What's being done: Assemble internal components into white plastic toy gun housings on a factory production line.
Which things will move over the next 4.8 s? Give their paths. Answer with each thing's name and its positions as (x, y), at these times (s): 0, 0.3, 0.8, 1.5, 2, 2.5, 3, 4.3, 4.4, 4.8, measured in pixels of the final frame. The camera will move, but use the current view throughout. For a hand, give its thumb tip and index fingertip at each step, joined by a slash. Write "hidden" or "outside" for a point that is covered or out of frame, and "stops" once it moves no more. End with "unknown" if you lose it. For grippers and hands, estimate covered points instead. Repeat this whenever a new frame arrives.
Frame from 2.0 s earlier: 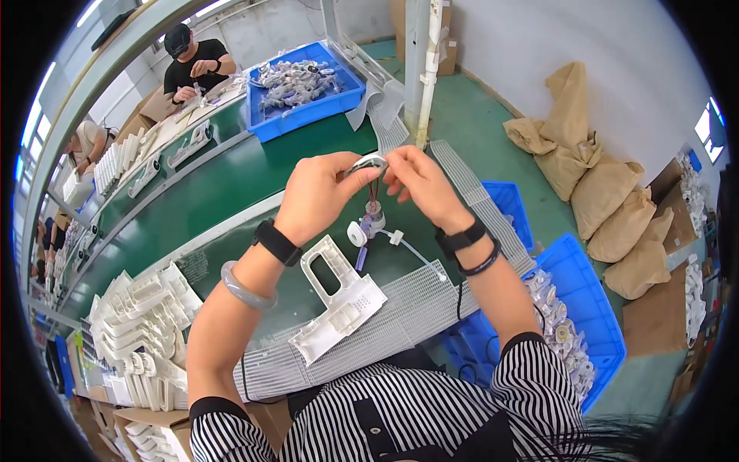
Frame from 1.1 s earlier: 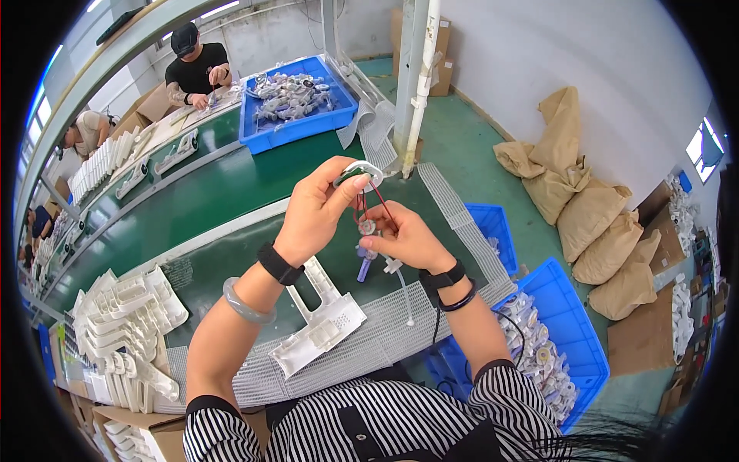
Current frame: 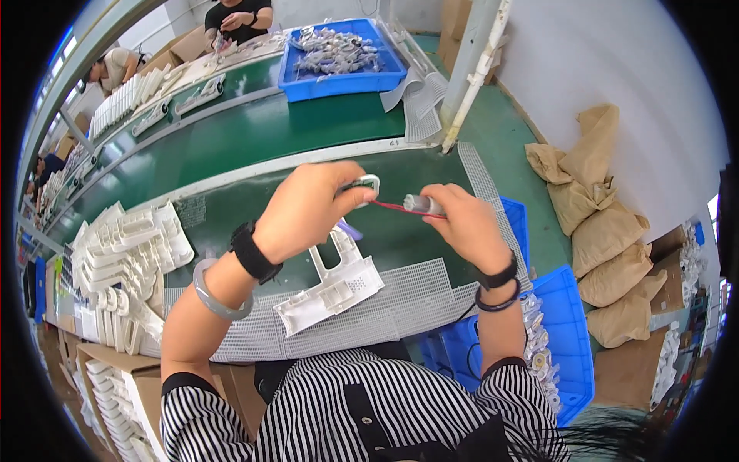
white toy gun housing half: (333, 286) (333, 286) (333, 286) (333, 286) (333, 286) (344, 284) (342, 266) (324, 280) stops
wired motor and pump assembly: (416, 204) (390, 276) (345, 240) (338, 288) (337, 293) (443, 310) (442, 314) (333, 270) (336, 268) (339, 266)
purple battery with red lead: (350, 231) (324, 255) (292, 287) (287, 278) stops
left hand: (372, 195)/(362, 194) (327, 277)/(335, 278) (290, 239)/(291, 226) (286, 313)/(287, 299) (284, 319)/(286, 310) (337, 271)/(353, 249) (331, 300)/(300, 261) (299, 267)/(288, 259) (300, 262)/(288, 255) (305, 255)/(291, 251)
right hand: (424, 223)/(425, 199) (407, 283)/(395, 262) (360, 249)/(355, 233) (361, 290)/(347, 277) (358, 300)/(349, 285) (450, 315)/(433, 283) (453, 317)/(435, 288) (351, 280)/(357, 266) (352, 281)/(358, 268) (351, 283)/(360, 271)

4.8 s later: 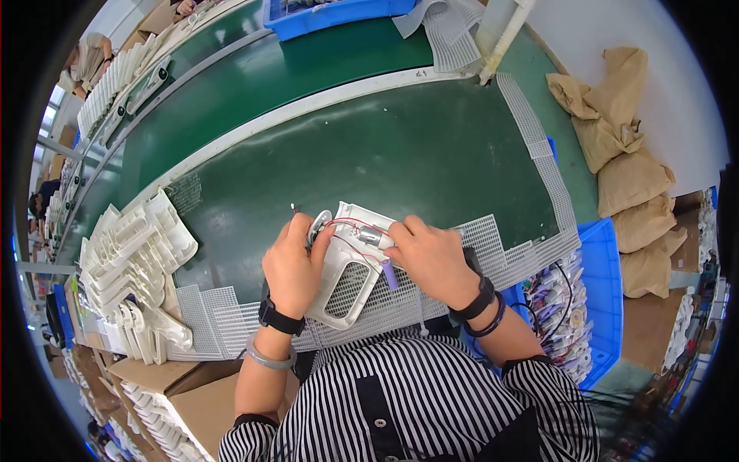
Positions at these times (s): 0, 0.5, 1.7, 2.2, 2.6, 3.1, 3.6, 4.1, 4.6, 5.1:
white toy gun housing half: (356, 252) (356, 252) (355, 249) (351, 242) (346, 247) (337, 253) (342, 256) (386, 263) (422, 267) (422, 267)
wired motor and pump assembly: (371, 236) (366, 238) (367, 238) (371, 234) (373, 233) (347, 226) (347, 229) (372, 242) (422, 254) (380, 244)
left hand: (326, 229)/(308, 225) (319, 230)/(305, 221) (336, 228)/(321, 217) (369, 273)/(350, 236) (375, 277)/(371, 251) (333, 287)/(328, 268) (362, 320)/(337, 264) (358, 287)/(352, 236) (421, 238)/(431, 232) (411, 289)/(424, 283)
right hand: (387, 254)/(397, 239) (388, 252)/(395, 239) (387, 253)/(395, 239) (391, 249)/(399, 232) (394, 247)/(403, 227) (359, 247)/(351, 238) (358, 246)/(352, 241) (473, 289)/(484, 267) (452, 306)/(452, 293) (417, 345)/(405, 332)

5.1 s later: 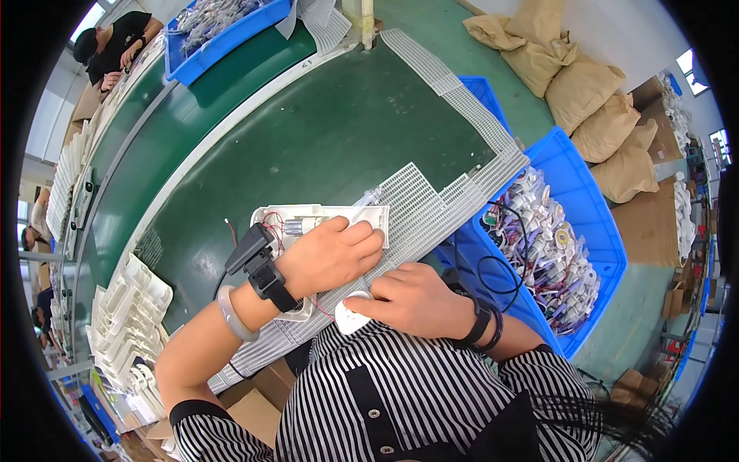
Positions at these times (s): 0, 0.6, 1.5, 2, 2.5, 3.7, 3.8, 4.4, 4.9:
white toy gun housing half: (318, 225) (318, 225) (295, 227) (282, 220) (273, 225) (267, 233) (267, 238) stops
wired motor and pump assembly: (306, 226) (313, 221) (310, 206) (329, 209) (338, 208) (287, 232) (283, 236) (279, 242) (277, 242)
left hand: (355, 260)/(365, 250) (310, 190)/(309, 192) (311, 209)/(303, 198) (312, 212)/(324, 195) (338, 210)/(336, 202) (289, 268)/(280, 232) (288, 271)/(279, 239) (309, 291)/(279, 255) (303, 285)/(277, 256)
right hand: (375, 312)/(356, 303) (374, 278)/(367, 256) (344, 225)/(340, 178) (358, 226)/(353, 176) (366, 222)/(341, 175) (361, 231)/(348, 215) (356, 229)/(352, 218) (351, 221)/(343, 217) (349, 237)/(343, 223)

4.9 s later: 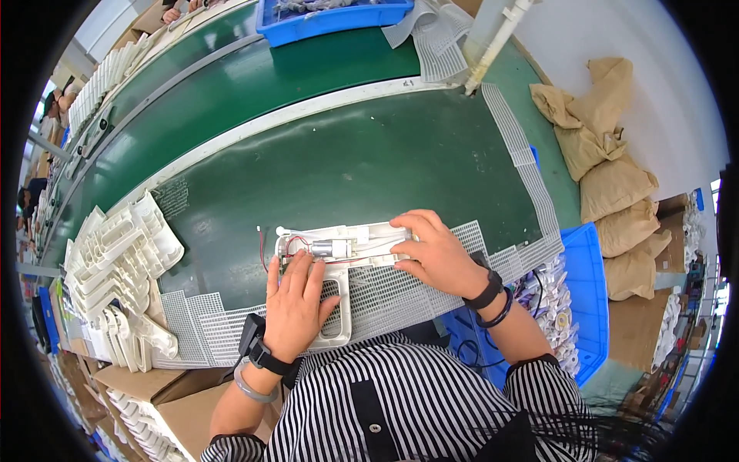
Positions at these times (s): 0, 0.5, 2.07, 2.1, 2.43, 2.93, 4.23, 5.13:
white toy gun housing half: (339, 253) (349, 255) (346, 253) (344, 252) (349, 254) (335, 261) (219, 83) (239, 28)
wired motor and pump assembly: (324, 248) (363, 242) (335, 247) (333, 248) (360, 251) (326, 253) (217, 74) (244, 27)
left hand: (336, 299)/(321, 263) (350, 242)/(361, 222) (387, 266)/(398, 245) (387, 267)/(397, 244) (371, 278)/(358, 232) (344, 275)/(321, 231) (203, 312)/(200, 306) (227, 242)/(225, 239)
right hand: (398, 269)/(397, 253) (394, 266)/(400, 255) (394, 262)/(397, 251) (395, 262)/(398, 251) (398, 265)/(400, 252) (408, 258)/(398, 234) (240, 67)/(249, 75) (254, 26)/(253, 30)

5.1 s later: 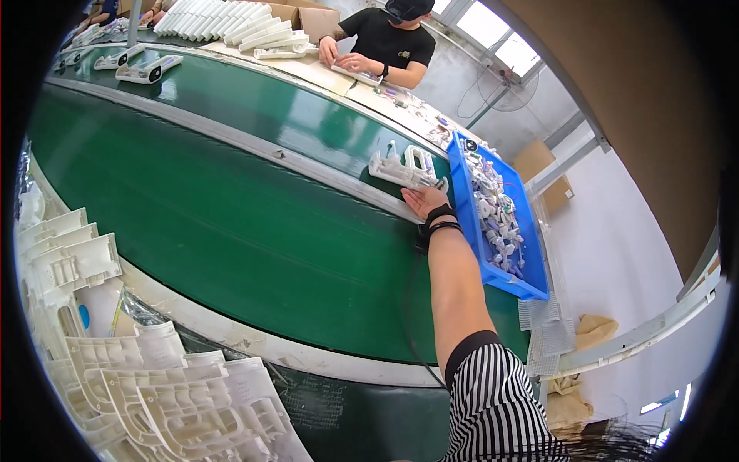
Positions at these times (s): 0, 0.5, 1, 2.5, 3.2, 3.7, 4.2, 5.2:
wired motor and pump assembly: (416, 179) (423, 220) stops
white toy gun housing half: (237, 404) (237, 404) (290, 423) outside outside outside outside outside
left hand: (301, 426)/(294, 418) outside outside outside outside outside outside outside
right hand: (419, 185)/(411, 183) (287, 405)/(277, 370) (332, 434)/(344, 409) outside outside outside outside outside

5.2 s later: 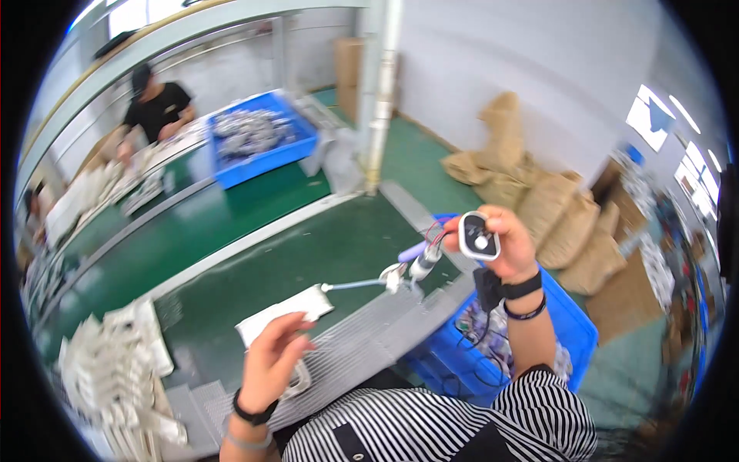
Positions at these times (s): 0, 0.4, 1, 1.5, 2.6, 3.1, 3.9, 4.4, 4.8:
wired motor and pump assembly: (427, 259) (312, 283) (301, 292) (290, 268) (288, 288) (293, 273) (311, 297) (325, 285) (321, 308)
left hand: (303, 342)/(303, 314) (315, 281)/(303, 241) (269, 240)/(282, 238) (269, 234)/(275, 238) (289, 246)/(280, 271) (282, 236)/(282, 258) (307, 240)/(311, 257) (304, 246)/(292, 255) (340, 248)/(322, 255)
right hand: (493, 222)/(462, 222) (310, 259)/(309, 274) (301, 281)/(296, 278) (312, 269)/(308, 258) (326, 237)/(330, 233) (330, 279)/(340, 278) (312, 314)/(305, 299) (336, 298)/(326, 290) (331, 311)/(301, 280)

